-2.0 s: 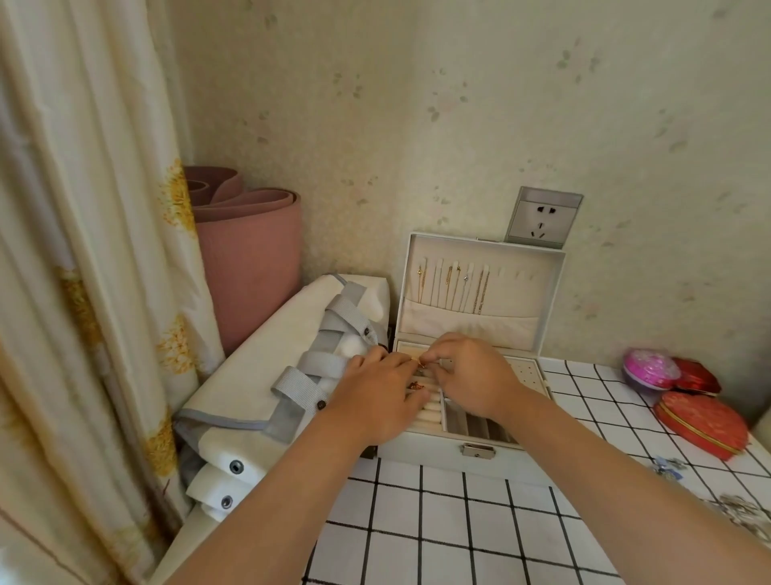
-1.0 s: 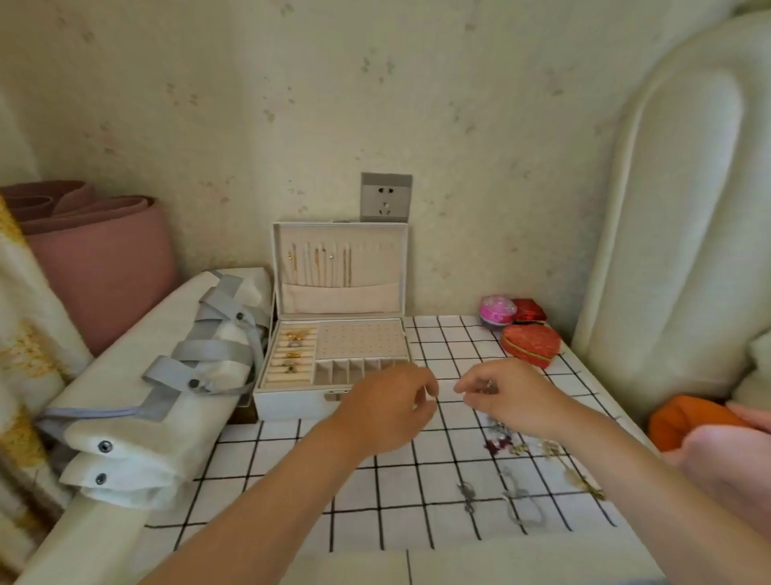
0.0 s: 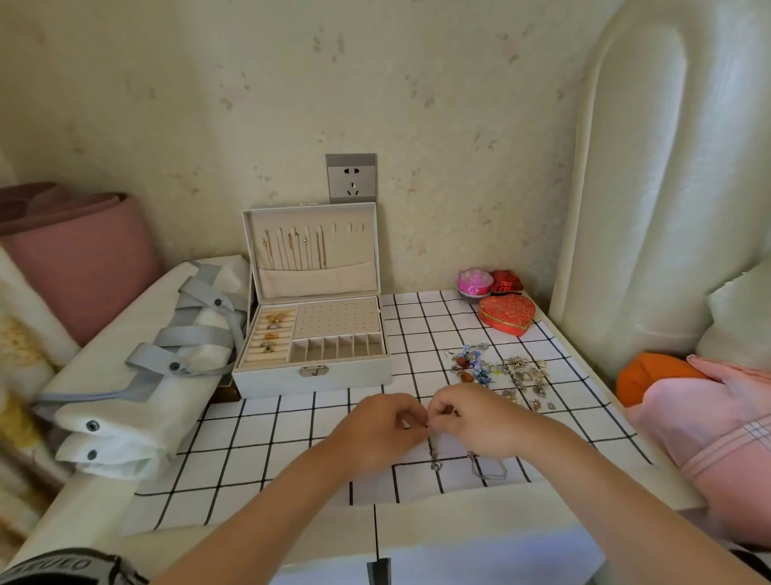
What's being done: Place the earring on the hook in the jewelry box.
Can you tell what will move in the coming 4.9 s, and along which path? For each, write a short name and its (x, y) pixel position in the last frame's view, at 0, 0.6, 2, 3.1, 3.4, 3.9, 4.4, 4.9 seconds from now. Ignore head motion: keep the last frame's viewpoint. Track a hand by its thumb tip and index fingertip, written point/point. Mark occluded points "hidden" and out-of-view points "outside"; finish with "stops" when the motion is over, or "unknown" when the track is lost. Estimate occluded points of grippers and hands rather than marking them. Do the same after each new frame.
silver necklace with dark pendant: (432, 449) (415, 423) (401, 433) (339, 309) (353, 277) (329, 278) (345, 261) (327, 232)
left hand: (427, 429)/(431, 424) (416, 388)/(416, 396) (396, 402)/(404, 409) (296, 255)/(291, 270) (290, 224)/(293, 231) (327, 217)/(328, 226) (320, 224)/(318, 241) (318, 227)/(308, 249)
right hand: (430, 419)/(432, 431) (430, 374)/(423, 385) (413, 374)/(409, 392) (371, 286)/(377, 310) (345, 239)/(349, 260) (339, 239)/(328, 250) (339, 223)/(339, 230) (344, 229)/(344, 236)

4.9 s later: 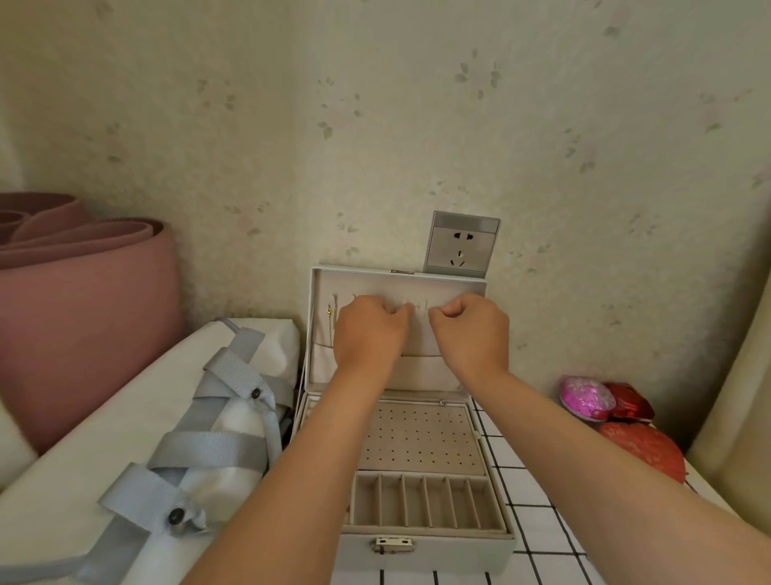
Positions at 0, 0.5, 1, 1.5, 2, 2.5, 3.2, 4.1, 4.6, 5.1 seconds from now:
silver necklace with dark pendant: (420, 311) (418, 334) (431, 330) (425, 377) (419, 336) (418, 331) (417, 335) (418, 329) stops
left hand: (406, 302)/(392, 331) (416, 341)/(422, 353) (434, 371)/(445, 349) (435, 358)/(440, 361) (398, 357)/(407, 353) (393, 375)/(404, 342) (395, 369)/(397, 354) (396, 367)/(395, 359) (400, 367)/(403, 353) (546, 462)/(539, 441)
right hand: (438, 308)/(438, 317) (395, 368)/(385, 378) (439, 333)/(428, 350) (439, 375)/(431, 389) (419, 349)/(417, 362) (424, 310)/(419, 326) (418, 368)/(408, 370) (419, 349)/(412, 356) (425, 373)/(415, 362) (561, 482)/(549, 474)

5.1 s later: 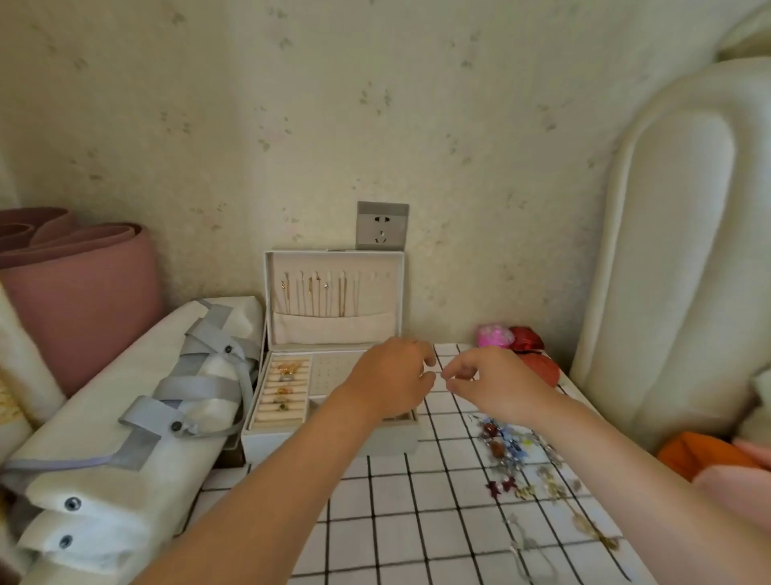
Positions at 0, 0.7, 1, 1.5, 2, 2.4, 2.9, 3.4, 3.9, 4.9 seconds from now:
silver necklace with pale pendant: (528, 552) (528, 552) (515, 546) (510, 544) (503, 518) (502, 505) (482, 468) (470, 422) (415, 356) (370, 303)
left hand: (435, 369)/(435, 359) (538, 547)/(517, 527) (514, 539)/(512, 515) (487, 535)/(510, 520) (523, 492)/(524, 485) (511, 456)/(506, 467) (496, 462)/(496, 475) (445, 365)/(441, 383) (403, 309)/(406, 321) (355, 282)/(345, 293)
right hand: (446, 381)/(439, 378) (532, 535)/(532, 539) (526, 536)/(534, 537) (540, 533)/(541, 557) (525, 472)/(524, 490) (517, 461)/(510, 471) (507, 448)/(507, 463) (493, 418)/(495, 429) (423, 358)/(421, 369) (377, 276)/(374, 284)

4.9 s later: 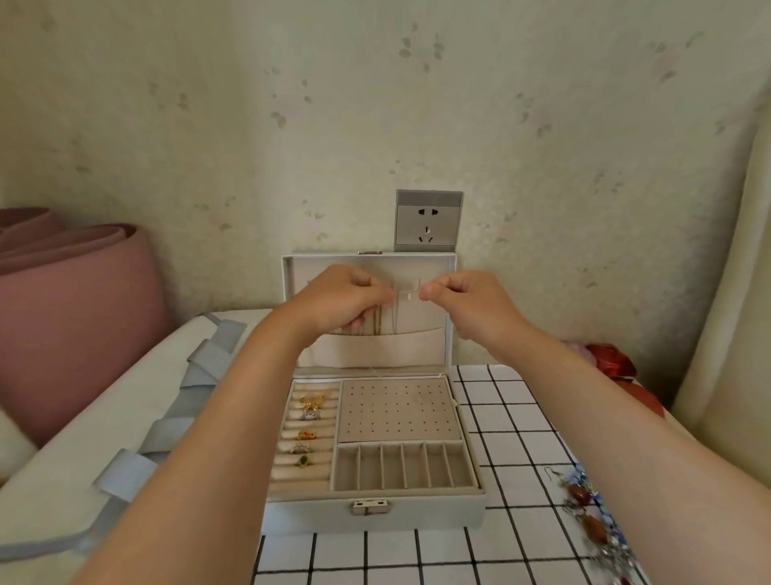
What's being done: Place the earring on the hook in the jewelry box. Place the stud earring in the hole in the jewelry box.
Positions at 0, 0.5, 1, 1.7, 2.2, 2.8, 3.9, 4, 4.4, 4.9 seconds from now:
silver necklace with pale pendant: (413, 320) (422, 290) (420, 299) (413, 318) (417, 311) (414, 317) (416, 310) stops
left hand: (395, 294)/(382, 310) (399, 271)/(385, 302) (409, 298)/(392, 322) (394, 327)/(400, 333) (428, 342)/(431, 346) (412, 324)/(415, 333) (403, 344)/(399, 334) (405, 344)/(400, 330) (489, 369)/(487, 348) (570, 480)/(570, 467)
right hand: (423, 285)/(419, 296) (427, 269)/(432, 281) (425, 298)/(432, 318) (404, 341)/(403, 355) (413, 312)/(407, 328) (403, 352)/(405, 360) (419, 348)/(410, 356) (425, 343)/(409, 337) (503, 388)/(492, 376) (585, 496)/(579, 493)

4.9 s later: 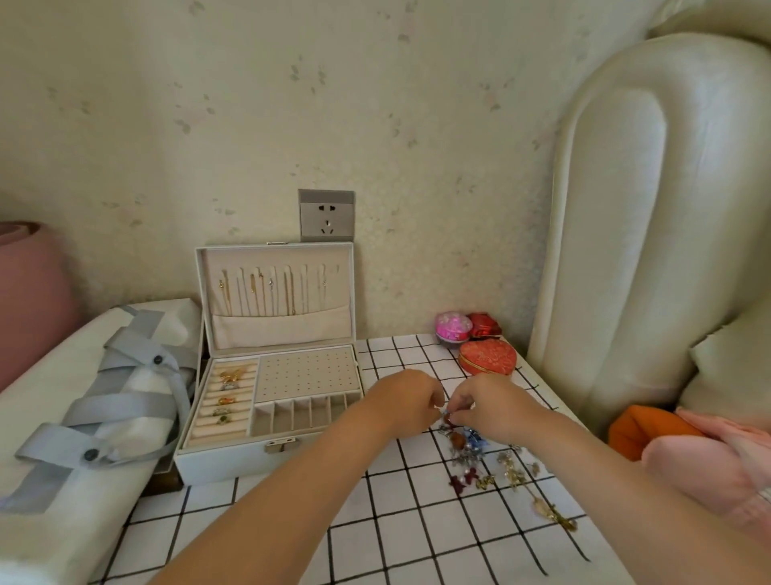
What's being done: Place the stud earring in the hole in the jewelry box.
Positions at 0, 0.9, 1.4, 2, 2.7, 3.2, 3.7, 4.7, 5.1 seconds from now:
amber bead earring: (446, 423) (432, 388) (423, 391) (352, 399) (253, 411) (254, 416) (262, 424) (263, 418) (264, 416)
amber bead earring: (458, 440) (457, 437) (443, 419) (370, 373) (271, 387) (268, 400) (266, 409) (263, 422) (262, 427)
left hand: (439, 407)/(442, 400) (443, 393)/(445, 385) (433, 395)/(430, 390) (297, 382)/(307, 373) (252, 414)/(261, 400) (261, 426)/(261, 424) (258, 413)/(266, 414) (295, 410)/(296, 376) (423, 400)/(429, 385)
right hand: (451, 418)/(448, 417) (449, 413)/(450, 417) (439, 420)/(433, 411) (377, 373)/(362, 369) (272, 385)/(266, 369) (267, 403)/(258, 391) (267, 403)/(255, 411) (339, 392)/(325, 375) (463, 393)/(453, 387)

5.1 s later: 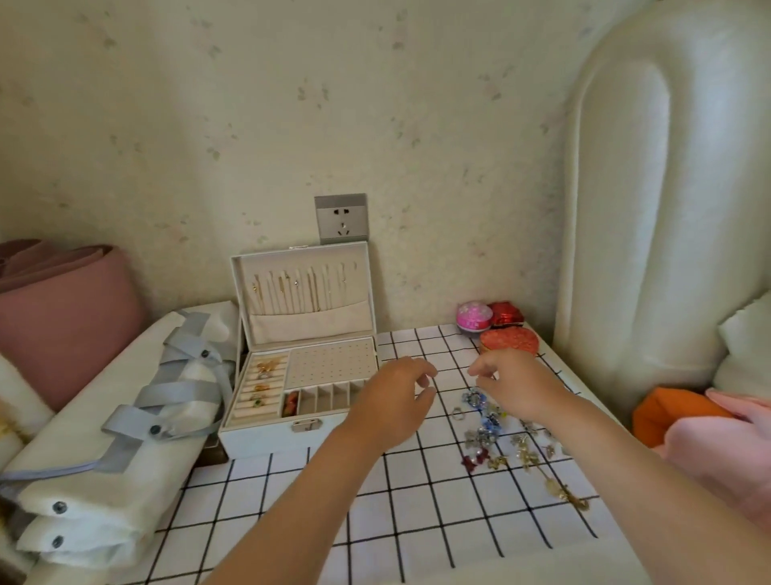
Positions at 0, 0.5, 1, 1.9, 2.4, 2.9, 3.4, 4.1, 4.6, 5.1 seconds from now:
blue flower earring: (476, 399) (474, 391) (465, 395) (424, 358) (291, 373) (294, 374) (282, 382) (292, 381) (296, 393) (298, 407)
blue flower earring: (489, 423) (489, 423) (492, 418) (445, 374) (339, 364) (328, 372) (293, 367) (293, 368) (304, 388) (305, 405)
left hand: (432, 384)/(439, 370) (474, 391)/(470, 387) (460, 392)/(460, 386) (413, 353)/(424, 349) (286, 377)/(297, 373) (290, 372)/(290, 363) (282, 379)/(283, 367) (288, 372)/(295, 367) (291, 387)/(298, 381) (294, 404)/(299, 400)
right hand: (475, 378)/(466, 373) (478, 389)/(482, 399) (478, 395)/(479, 398) (453, 372)/(440, 359) (341, 363)/(333, 356) (319, 345)/(309, 344) (294, 370)/(285, 364) (298, 371)/(290, 359) (308, 386)/(300, 387) (307, 395)/(296, 401)

